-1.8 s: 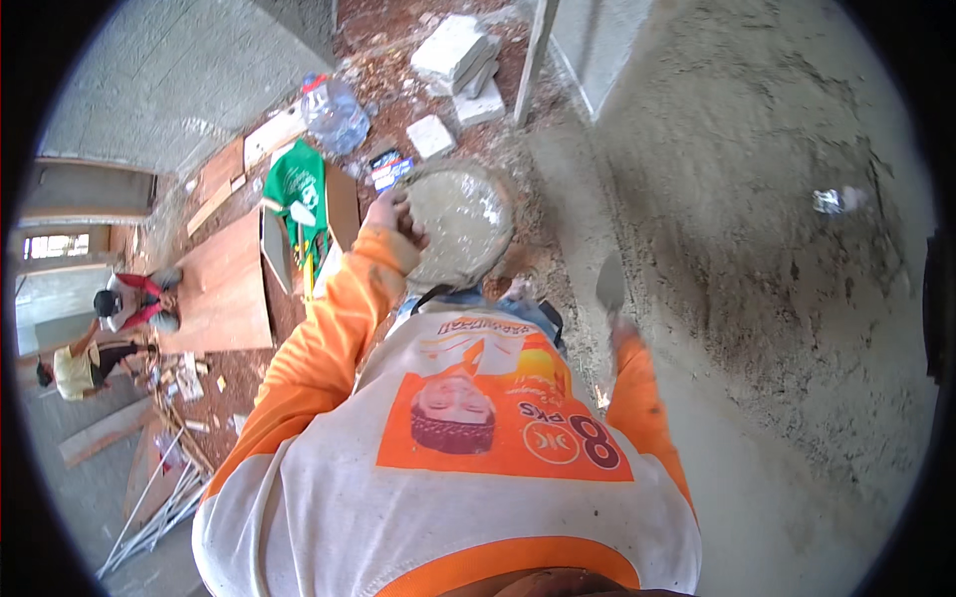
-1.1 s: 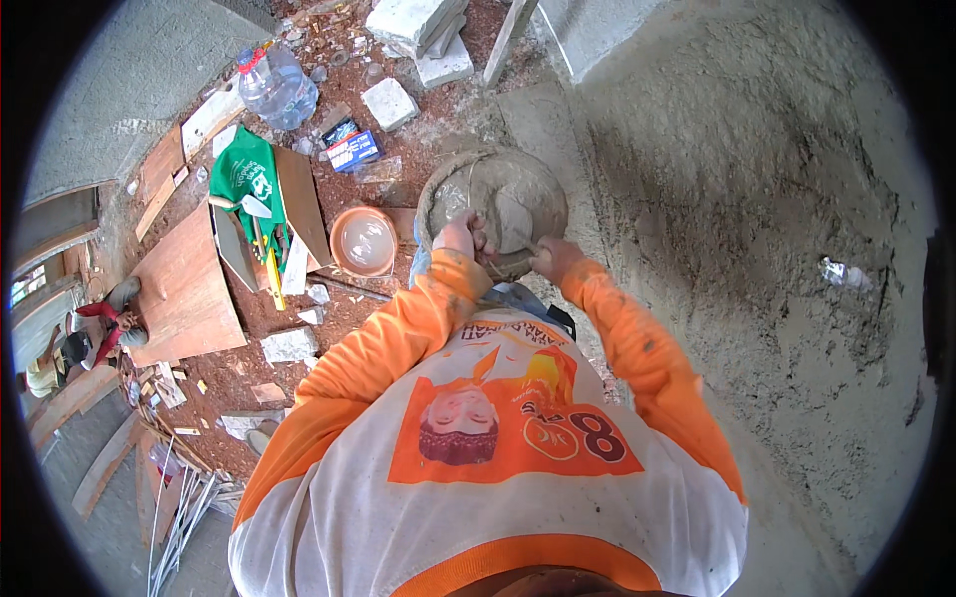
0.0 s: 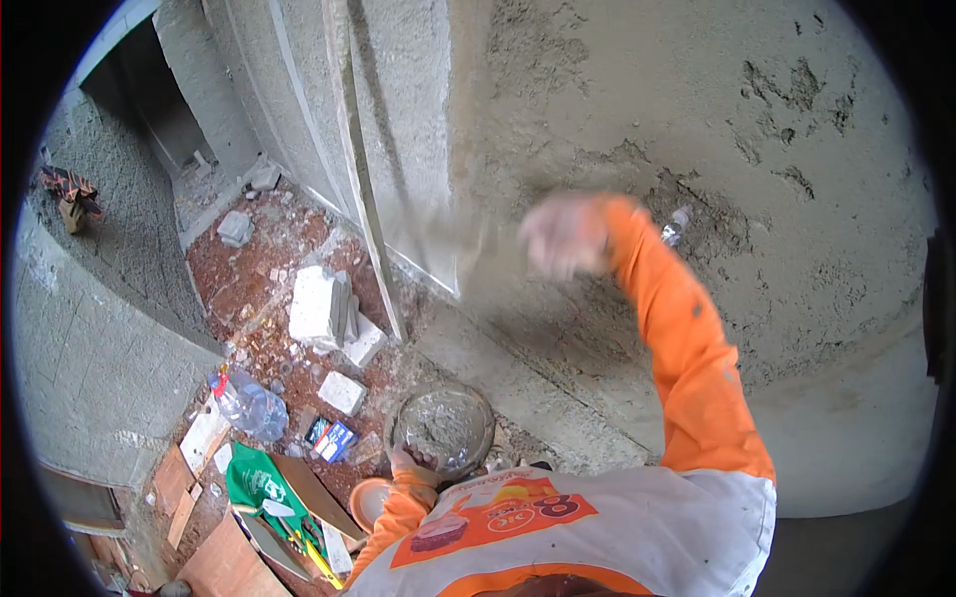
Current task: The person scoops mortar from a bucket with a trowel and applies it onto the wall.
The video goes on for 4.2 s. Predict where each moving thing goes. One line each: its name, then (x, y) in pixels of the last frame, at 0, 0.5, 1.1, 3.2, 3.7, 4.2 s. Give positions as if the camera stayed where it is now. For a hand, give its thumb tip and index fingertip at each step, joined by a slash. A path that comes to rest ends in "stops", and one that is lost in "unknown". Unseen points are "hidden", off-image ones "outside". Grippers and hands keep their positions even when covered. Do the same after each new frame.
wooden-handled mason's trowel: (471, 239) (476, 392) (467, 440) (461, 398) (325, 171) (580, 192)
left hand: (400, 440)/(409, 450) (409, 435)/(411, 446) (408, 446)/(418, 452) (399, 434)/(407, 437) (401, 430)/(410, 439) (392, 433)/(403, 428)
right hand: (543, 250)/(541, 253) (520, 397)/(519, 391) (509, 442)/(506, 430) (505, 405)/(509, 404) (492, 204)/(477, 185) (581, 236)/(578, 249)

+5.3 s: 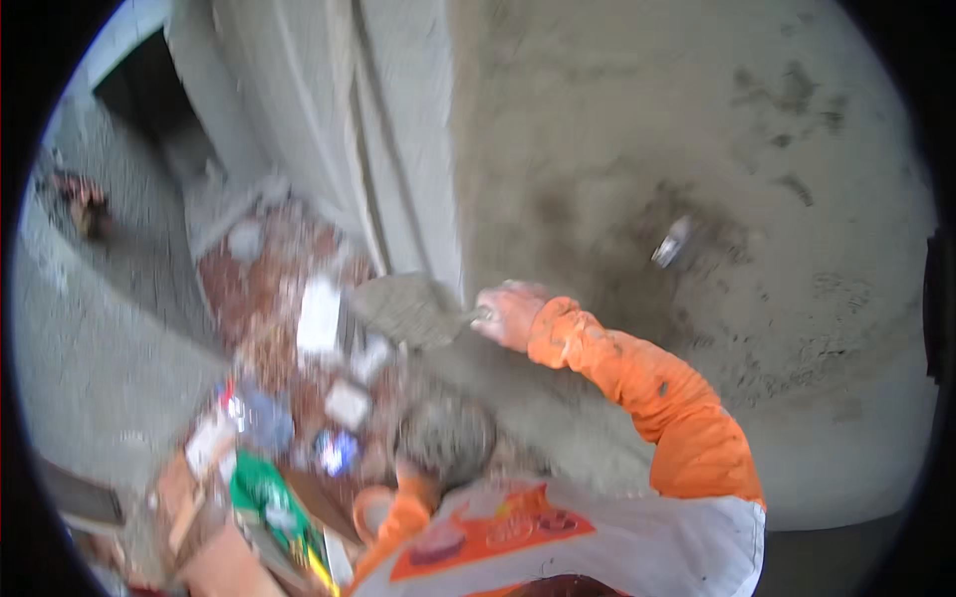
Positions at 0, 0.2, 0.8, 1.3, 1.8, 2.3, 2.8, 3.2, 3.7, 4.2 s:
round mortar bucket: (445, 437) (445, 431) (437, 423) (441, 439) (441, 436) (442, 425) (445, 423) (466, 418) (471, 422) (445, 419)
wooden-handled mason's trowel: (418, 312) (260, 136) (580, 150) (459, 436) (444, 338) hidden (527, 311) (508, 375) (490, 428) (493, 391)
left hand: (419, 454)/(419, 440) (398, 438)/(409, 442) (396, 431)/(403, 439) (408, 440)/(415, 447) (396, 446)/(404, 456) (394, 436)/(404, 444) (404, 427)/(410, 435) (429, 395)/(432, 403) (422, 414)/(420, 421) (409, 401)/(405, 409)
right hand: (481, 348)/(493, 333) (454, 171)/(454, 152) (577, 226)/(581, 231) (489, 454)/(489, 443) (500, 354)/(506, 337) outside (557, 355)/(562, 353) (499, 443)/(505, 432) (503, 463)/(508, 458) (511, 442)/(514, 450)

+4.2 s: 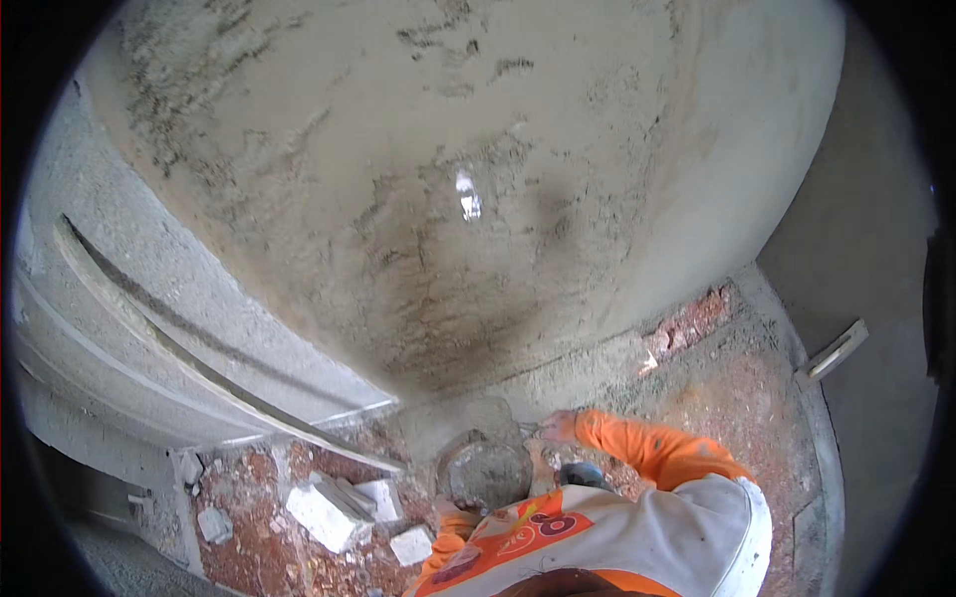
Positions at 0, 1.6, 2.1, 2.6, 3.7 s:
round mortar bucket: (484, 473) (472, 484) (511, 467) (606, 427) (652, 459)
wooden-handled mason's trowel: (488, 421) hidden (525, 478) (600, 424) (636, 278)
left hand: (449, 491)/(453, 499) (439, 491)/(440, 499) (492, 493)/(494, 500) (587, 471)/(600, 466) (653, 479)/(662, 476)
right hand: (541, 434)/(549, 436) (538, 484)/(534, 470) (548, 483)/(541, 480) (630, 400)/(619, 395) (676, 285)/(671, 286)

